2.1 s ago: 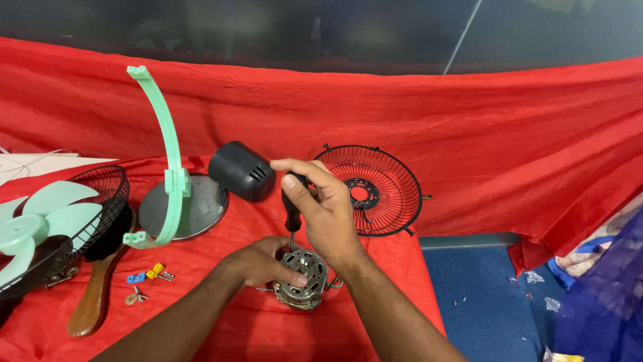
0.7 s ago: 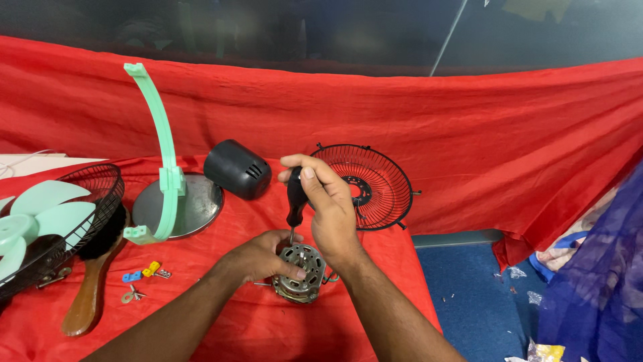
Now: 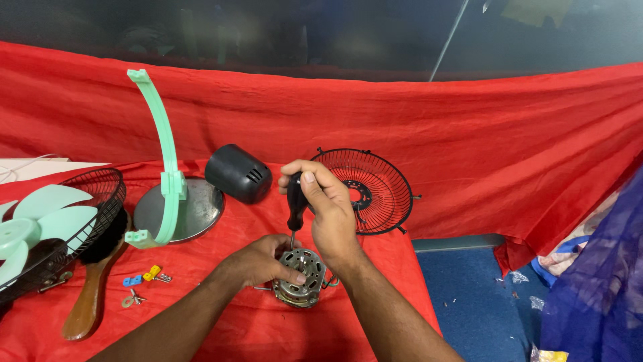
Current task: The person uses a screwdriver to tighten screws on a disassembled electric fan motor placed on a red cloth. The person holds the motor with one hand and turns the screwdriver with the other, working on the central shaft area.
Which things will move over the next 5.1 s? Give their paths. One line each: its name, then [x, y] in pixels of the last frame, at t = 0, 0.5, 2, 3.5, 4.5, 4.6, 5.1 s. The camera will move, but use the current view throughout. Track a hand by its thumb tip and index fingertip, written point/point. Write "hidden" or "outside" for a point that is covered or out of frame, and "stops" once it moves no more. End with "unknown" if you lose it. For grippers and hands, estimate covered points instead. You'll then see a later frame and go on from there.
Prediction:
black-handled screwdriver: [295, 210] [295, 212] [295, 212] [310, 206] [309, 199] stops
right hand: [307, 172]/[285, 170] [288, 181]/[282, 171] [285, 186]/[286, 164] [308, 173]/[312, 156] [311, 160]/[316, 140] stops

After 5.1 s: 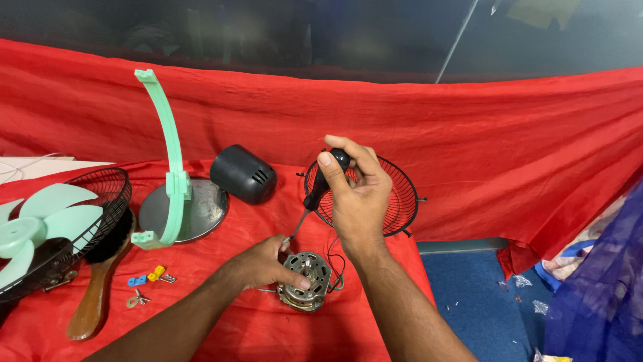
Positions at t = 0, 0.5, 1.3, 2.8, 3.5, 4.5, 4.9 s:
black-handled screwdriver: [315, 196] [322, 197] [327, 205] [326, 208] stops
left hand: [306, 286]/[297, 251] [305, 285]/[281, 245] [311, 280]/[298, 263] [296, 286]/[311, 259] [296, 286]/[313, 267] stops
right hand: [321, 158]/[328, 139] [327, 161]/[331, 144] [332, 166]/[338, 150] [325, 175]/[330, 156] [334, 177]/[342, 161] [300, 204]/[326, 172] [305, 199]/[330, 167]

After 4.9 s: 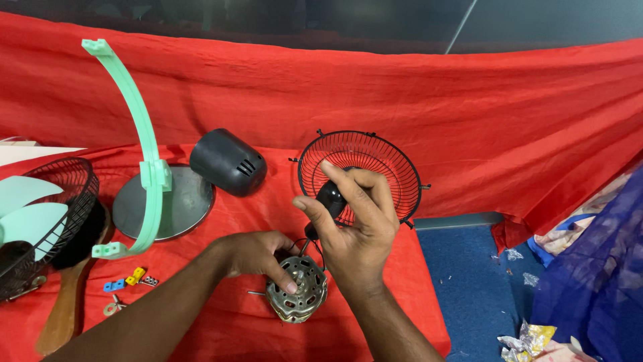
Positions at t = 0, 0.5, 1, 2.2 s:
right hand: [295, 204]/[326, 165] [300, 202]/[333, 166] [289, 208]/[319, 173] [289, 198]/[310, 151]

